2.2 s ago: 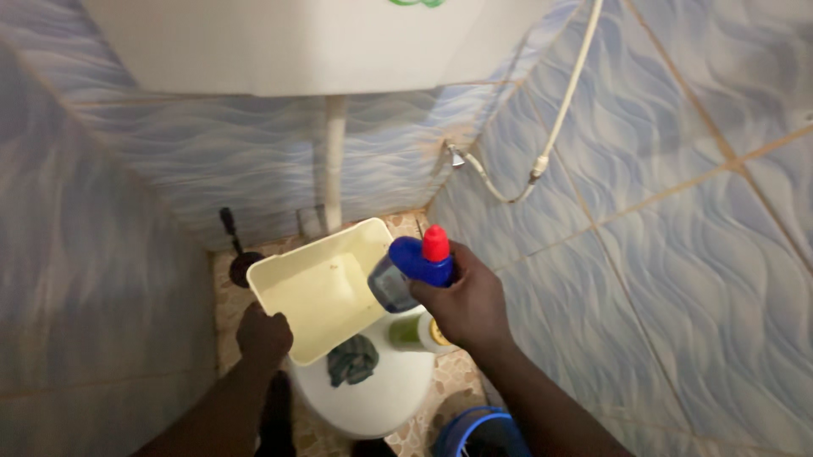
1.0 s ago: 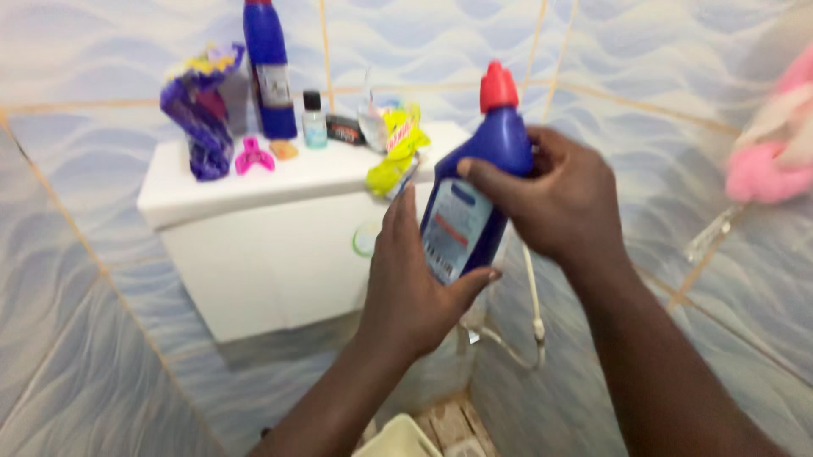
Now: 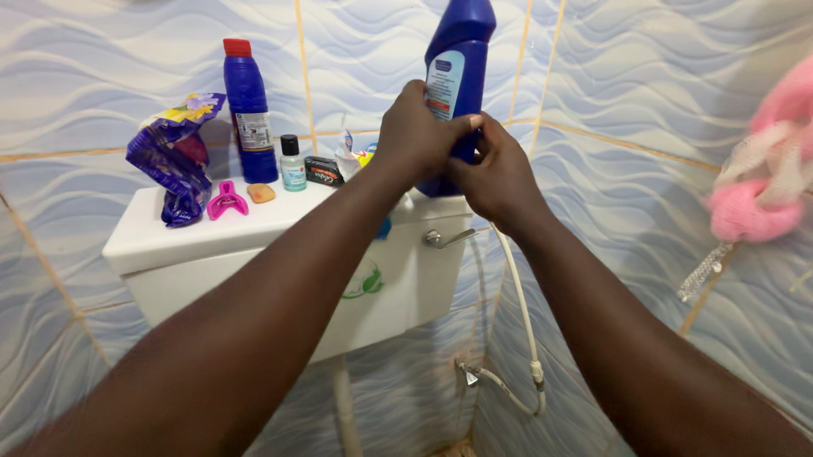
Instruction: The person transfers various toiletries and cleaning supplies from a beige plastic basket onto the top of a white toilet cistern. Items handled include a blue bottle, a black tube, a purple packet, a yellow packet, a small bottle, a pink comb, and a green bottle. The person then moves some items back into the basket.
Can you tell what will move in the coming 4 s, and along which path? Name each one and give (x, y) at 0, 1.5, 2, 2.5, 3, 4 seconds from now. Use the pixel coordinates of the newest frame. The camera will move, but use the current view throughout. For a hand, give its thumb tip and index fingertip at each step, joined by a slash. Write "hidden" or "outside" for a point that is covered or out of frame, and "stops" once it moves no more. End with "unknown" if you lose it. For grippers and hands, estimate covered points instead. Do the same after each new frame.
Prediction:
blue angled-neck toilet cleaner bottle with red cap: (455, 95) (423, 93) (365, 119) stops
left hand: (478, 122)/(429, 97) (425, 145)/(404, 124) (466, 254)/(456, 255) (487, 452)/(479, 447) outside outside
right hand: (441, 162)/(450, 125) (422, 163)/(460, 119) (502, 218)/(515, 196) (493, 432)/(492, 406) outside outside/(497, 447)

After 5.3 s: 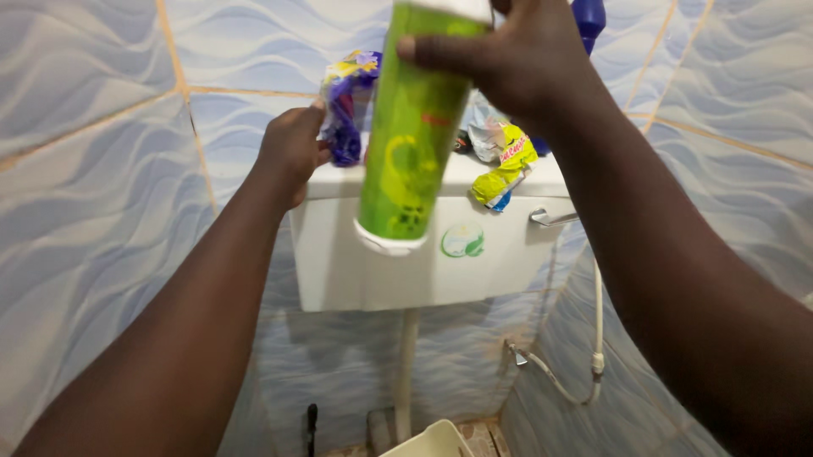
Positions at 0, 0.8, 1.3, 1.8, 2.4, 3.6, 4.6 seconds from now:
green scouring powder bottle: (417, 121) (282, 61) (292, 53) (306, 41) (301, 50) (300, 60) (318, 57)
purple detergent packet: (348, 108) (348, 108) (365, 92) (375, 98) (372, 104) (372, 106) (377, 115)
left hand: (320, 101)/(331, 115) (312, 96)/(286, 65) (322, 105)/(273, 66) (335, 110)/(287, 76) (319, 99)/(299, 82) (323, 122)/(272, 105) (323, 121)/(267, 98)
right hand: (415, 53)/(436, 15) outside (302, 160)/(338, 137) (316, 151)/(342, 127) (350, 147)/(369, 145) (375, 142)/(400, 122) (431, 145)/(453, 131)

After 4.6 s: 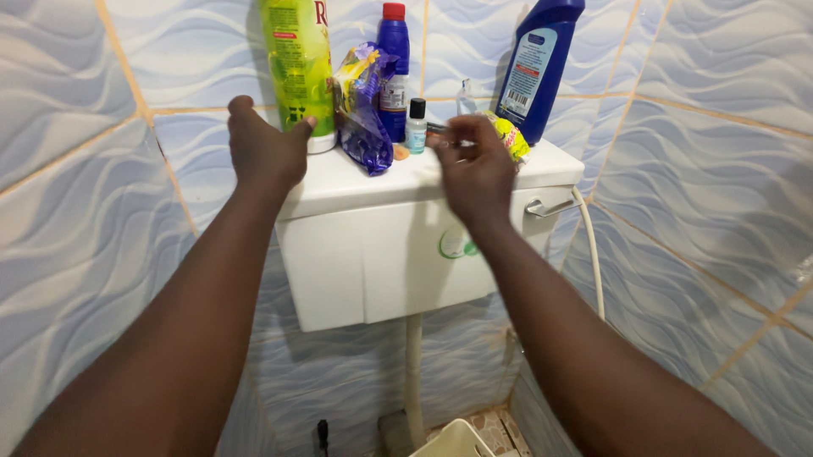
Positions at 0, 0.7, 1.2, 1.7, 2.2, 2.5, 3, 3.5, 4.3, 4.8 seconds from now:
blue angled-neck toilet cleaner bottle with red cap: (537, 66) (537, 66) (537, 66) (537, 66) (537, 66) (537, 66) (537, 66) (537, 66) (566, 51) (571, 47)
beige plastic basket: (453, 442) (453, 442) (453, 442) outside outside outside outside outside stops
green scouring powder bottle: (299, 57) (318, 54) stops
left hand: (309, 125)/(246, 105) (473, 210)/(462, 217) (458, 355)/(450, 356) outside outside outside outside (515, 263)/(508, 263) (576, 89)/(514, 78) (583, 96)/(526, 86)
right hand: (429, 144)/(450, 128) (542, 215)/(551, 200) (508, 356)/(509, 358) outside/(516, 432) outside outside outside (579, 251)/(572, 249) (529, 143)/(547, 125) (523, 144)/(539, 110)

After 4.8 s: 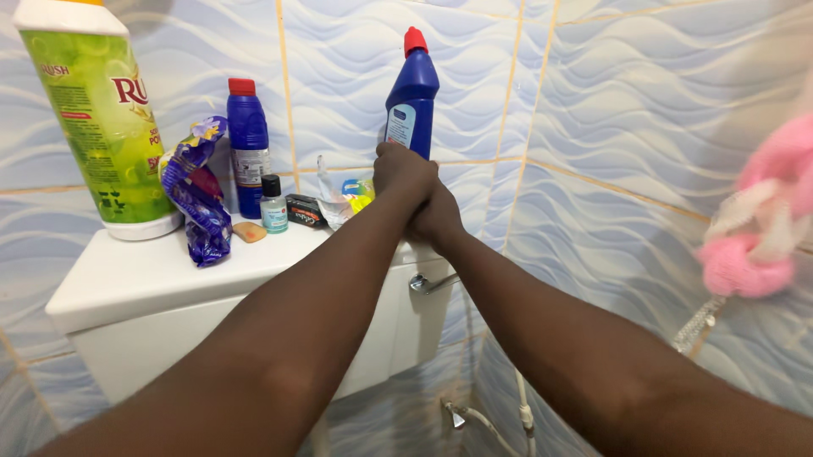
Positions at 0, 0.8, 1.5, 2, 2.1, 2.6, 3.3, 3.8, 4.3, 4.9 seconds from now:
blue angled-neck toilet cleaner bottle with red cap: (410, 121) (534, 208) outside outside outside outside outside outside stops
yellow and blue soap packet: (352, 197) (352, 197) (352, 197) (352, 197) (352, 197) (352, 197) (352, 197) (352, 197) (352, 197) (381, 239)
left hand: (436, 164)/(387, 156) (543, 251)/(474, 204) outside/(428, 410) outside outside outside outside outside (370, 263)/(378, 243) (365, 239)/(351, 202)
right hand: (388, 211)/(403, 177) (463, 304)/(490, 278) outside outside outside outside outside outside (418, 235)/(429, 229) (352, 206)/(379, 220)

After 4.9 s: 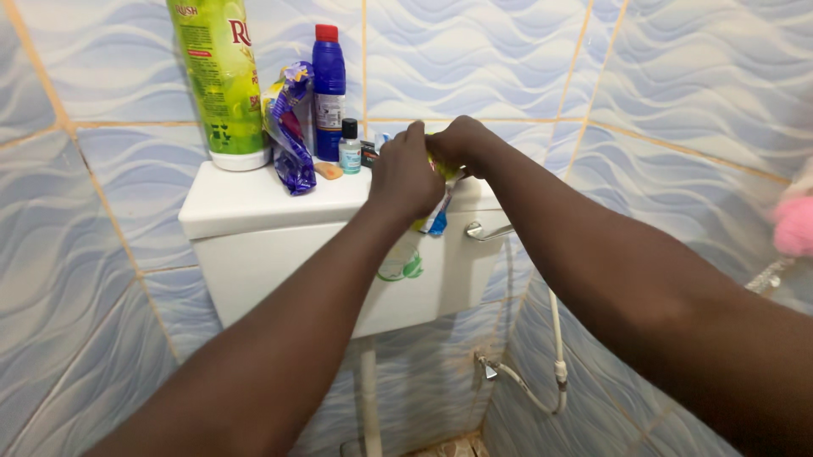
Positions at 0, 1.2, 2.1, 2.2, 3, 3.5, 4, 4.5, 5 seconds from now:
yellow and blue soap packet: (440, 178) (457, 155) (433, 238) (424, 253) (421, 347) (420, 384) (406, 449) outside outside
left hand: (431, 169)/(421, 135) (433, 202)/(431, 190) (416, 238)/(423, 234) (413, 251)/(430, 245) (405, 328)/(421, 334) (416, 352)/(427, 361) (392, 399)/(411, 409) (400, 449)/(425, 454) outside
right hand: (419, 142)/(441, 158) (466, 119)/(468, 138) (454, 228)/(444, 214) (440, 257)/(438, 228) (431, 346)/(418, 345) (416, 388)/(424, 372) (432, 429)/(425, 413) outside/(439, 446) outside

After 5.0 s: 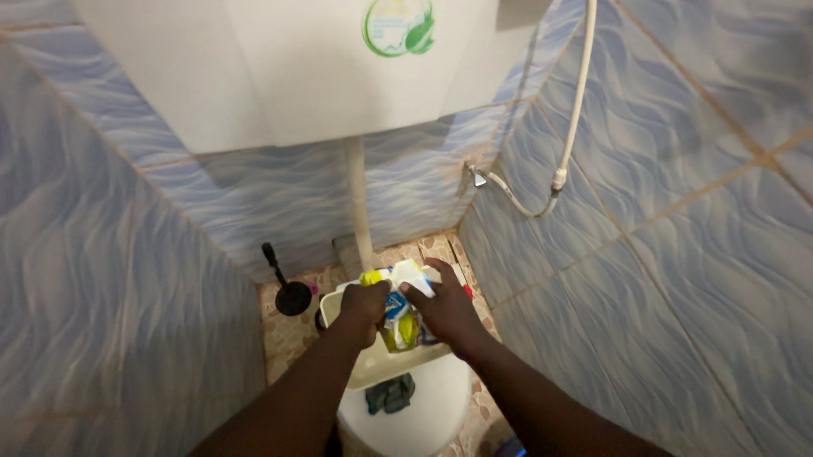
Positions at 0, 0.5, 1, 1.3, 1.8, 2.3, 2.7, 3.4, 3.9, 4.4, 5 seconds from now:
yellow and blue soap packet: (398, 305) (402, 305) (393, 311) (397, 317) (398, 323) (402, 334) (380, 356) hidden hidden hidden hidden
left hand: (390, 282)/(391, 291) (402, 301)/(392, 298) (388, 325)/(382, 333) (376, 341)/(380, 341) (384, 330)/(379, 345) (388, 311)/(387, 312) (365, 219)/(367, 218) outside outside outside outside
right hand: (399, 295)/(417, 272) (395, 335)/(418, 309) (389, 338)/(415, 308) (397, 341)/(415, 319) (396, 354)/(414, 329) (396, 335)/(413, 327) (377, 240)/(385, 240) outside outside outside outside

